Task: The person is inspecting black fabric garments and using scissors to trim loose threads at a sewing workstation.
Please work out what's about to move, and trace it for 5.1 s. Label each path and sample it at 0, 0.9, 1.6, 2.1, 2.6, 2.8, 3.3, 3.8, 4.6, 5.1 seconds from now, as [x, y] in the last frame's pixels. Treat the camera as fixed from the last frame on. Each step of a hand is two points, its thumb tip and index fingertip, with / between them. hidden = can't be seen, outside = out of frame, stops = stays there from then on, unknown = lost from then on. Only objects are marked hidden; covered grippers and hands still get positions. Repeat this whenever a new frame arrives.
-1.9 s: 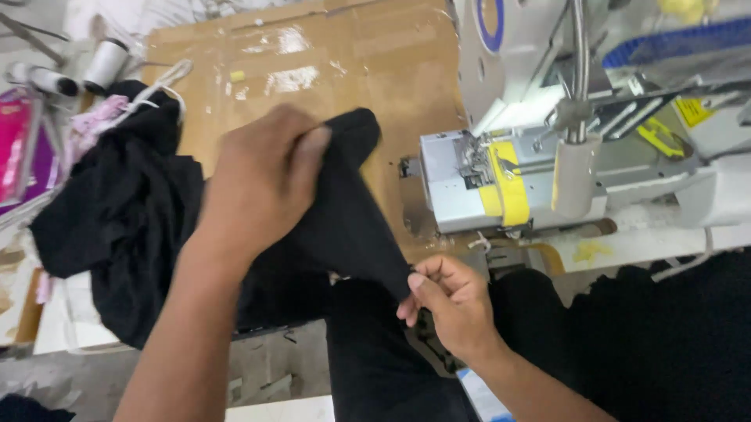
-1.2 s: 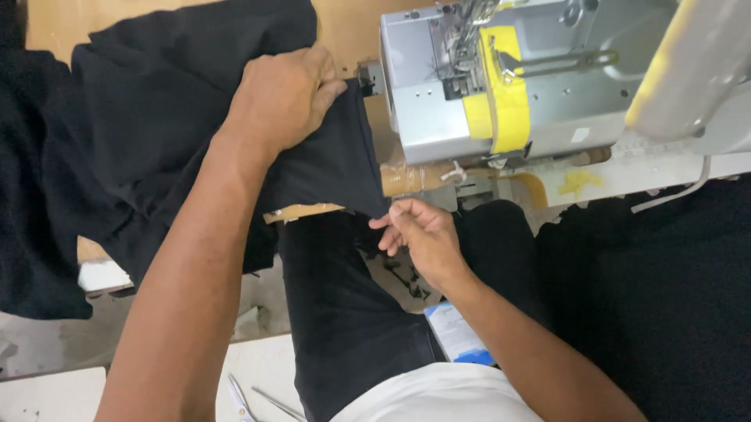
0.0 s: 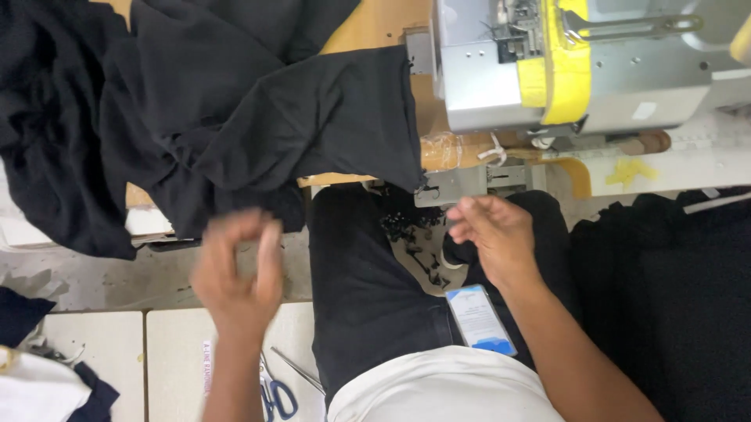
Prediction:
black T-shirt: [235, 100] [235, 100] [235, 100] [235, 100] [257, 124] [259, 123] [261, 122] [261, 121] [268, 117] [260, 119]
blue-handled scissors: [273, 389] [249, 331] [433, 260] [460, 260] [447, 253] [445, 249] [445, 249] [446, 244] [454, 239] [448, 243]
left hand: [275, 231]/[264, 228] [255, 328]/[249, 330] [420, 236]/[418, 235] [404, 198]/[410, 199] [413, 189]/[411, 208] [414, 191]/[413, 210] [420, 194]/[415, 210] [421, 195]/[416, 213] [421, 198]/[417, 214] [409, 197]/[409, 220]
right hand: [460, 202]/[455, 207] [390, 285]/[391, 278] [443, 301]/[452, 277] [442, 283]/[452, 278] [428, 275]/[441, 269] [425, 274]/[439, 267] [425, 272]/[441, 275] [422, 267]/[443, 267] [426, 260]/[446, 268] [420, 270]/[441, 271]

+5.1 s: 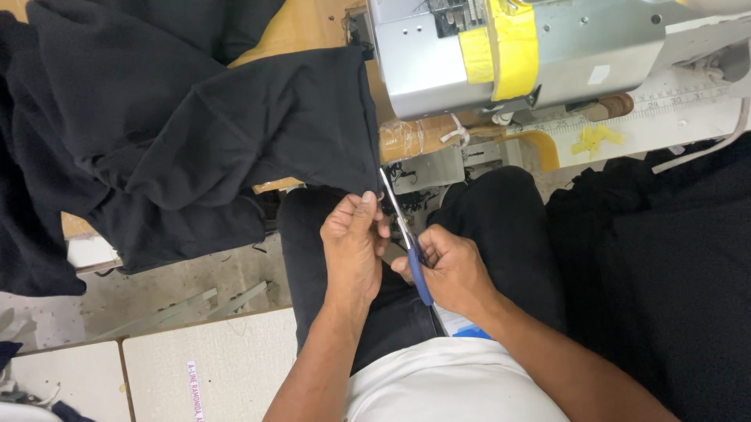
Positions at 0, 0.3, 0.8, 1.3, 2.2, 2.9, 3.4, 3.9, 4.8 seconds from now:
black T-shirt: [188, 127] [176, 122] [4, 157] hidden hidden hidden hidden hidden hidden
blue-handled scissors: [410, 239] [421, 251] [287, 177] [138, 3] outside hidden hidden hidden hidden
black T-shirt with white stickers: hidden hidden hidden hidden [369, 305] [346, 286] [61, 113] [121, 122] outside
left hand: [374, 192]/[375, 216] [330, 207]/[328, 221] [39, 389]/[62, 395] [280, 291]/[285, 295] [217, 56]/outside [126, 290]/[131, 266] [292, 88]/[235, 76] [335, 183]/[337, 180] outside
right hand: [394, 264]/[417, 262] [407, 278]/[425, 266] [336, 192]/[370, 171] [230, 76]/[251, 49] [461, 293]/[434, 290] [571, 167]/[559, 154] [423, 151]/[414, 144] [457, 178]/[435, 163] [366, 173]/[358, 191]

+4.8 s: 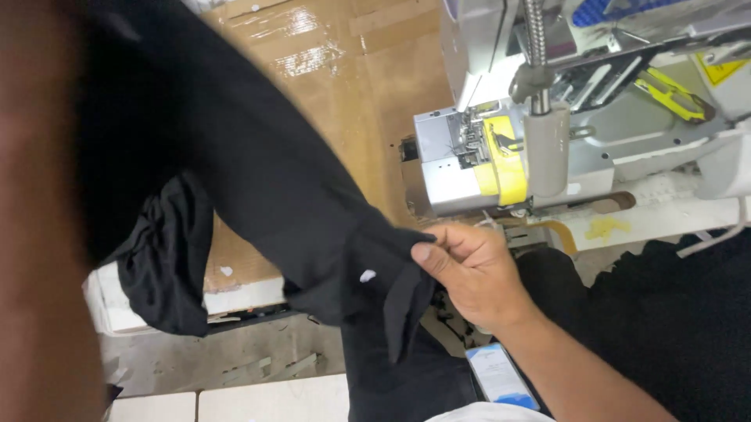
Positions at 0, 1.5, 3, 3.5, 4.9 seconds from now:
black T-shirt with white stickers: [235, 164] [288, 184] [280, 177] [277, 179] [310, 171]
left hand: [172, 40]/outside [358, 271]/[375, 278] [360, 252]/[358, 251] [352, 265]/[354, 263] [431, 131]/[431, 133]
right hand: [416, 247]/[411, 259] [450, 268]/[444, 259] [375, 269]/[385, 242] [390, 233]/[398, 245] [473, 214]/[465, 237]

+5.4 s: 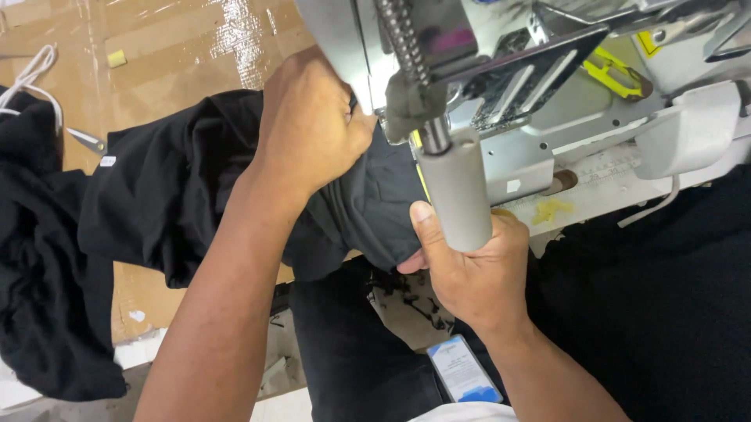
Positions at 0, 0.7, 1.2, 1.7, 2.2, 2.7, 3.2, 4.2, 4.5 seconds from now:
black T-shirt with white stickers: [223, 182] [214, 191] [201, 201] [208, 199] [201, 199] [217, 186] [281, 171] [236, 188] [253, 203]
left hand: [364, 99]/[335, 114] [381, 66]/[360, 68] [374, 62]/[364, 59] [364, 73]/[365, 59] [370, 59]/[362, 59] [348, 227]/[351, 221] [306, 223]/[309, 203] [350, 276]/[333, 283] [386, 286]/[363, 290]
right hand: [415, 210]/[430, 267] [407, 196]/[406, 240] [408, 210]/[416, 259] [411, 210]/[419, 259] [412, 207]/[418, 265] [427, 233]/[435, 254] [441, 198]/[432, 183] [396, 230]/[402, 226] [415, 272]/[391, 261]

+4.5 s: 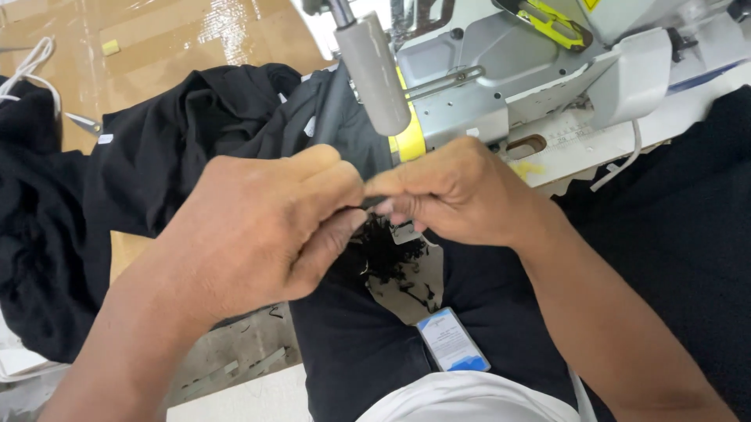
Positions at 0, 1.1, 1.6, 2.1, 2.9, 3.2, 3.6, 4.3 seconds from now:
black T-shirt with white stickers: [229, 135] [241, 132] [275, 162] [277, 172] [254, 173] [251, 173] [246, 167] [226, 149]
left hand: [352, 212]/[332, 217] [332, 157]/[318, 148] [273, 126]/[253, 146] [292, 151]/[265, 162] [279, 85]/[252, 89] [277, 76]/[246, 84] [262, 52]/[229, 68] [379, 238]/[355, 153]
right hand: [382, 206]/[360, 197] [382, 199]/[393, 195] [396, 153]/[393, 93] [367, 136]/[374, 165] [377, 96]/[369, 120] [382, 99]/[357, 126] [366, 108]/[384, 122] [383, 214]/[396, 214]

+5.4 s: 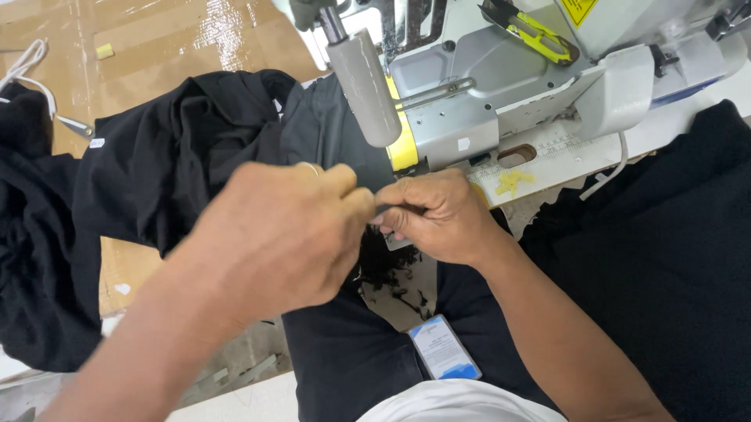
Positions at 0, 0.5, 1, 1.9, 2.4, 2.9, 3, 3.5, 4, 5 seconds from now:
black T-shirt with white stickers: [223, 147] [217, 160] [216, 149] [255, 162] [252, 176] [254, 188] [255, 189] [209, 140] [212, 158] [301, 178]
left hand: [370, 228]/[342, 229] [361, 224]/[351, 233] [295, 225]/[263, 176] [250, 182]/[249, 144] [263, 140]/[251, 159] [262, 153]/[261, 137] [267, 147]/[266, 153] [305, 168]/[287, 180] [300, 161]/[315, 184] [311, 210]/[267, 171]
right hand: [371, 218]/[370, 219] [377, 226]/[374, 221] [377, 232]/[381, 221] [380, 193]/[403, 105] [339, 143]/[320, 132] [361, 163]/[383, 181] [361, 165]/[391, 189] [368, 171]/[376, 195] [386, 214]/[372, 204] [380, 177]/[371, 170]

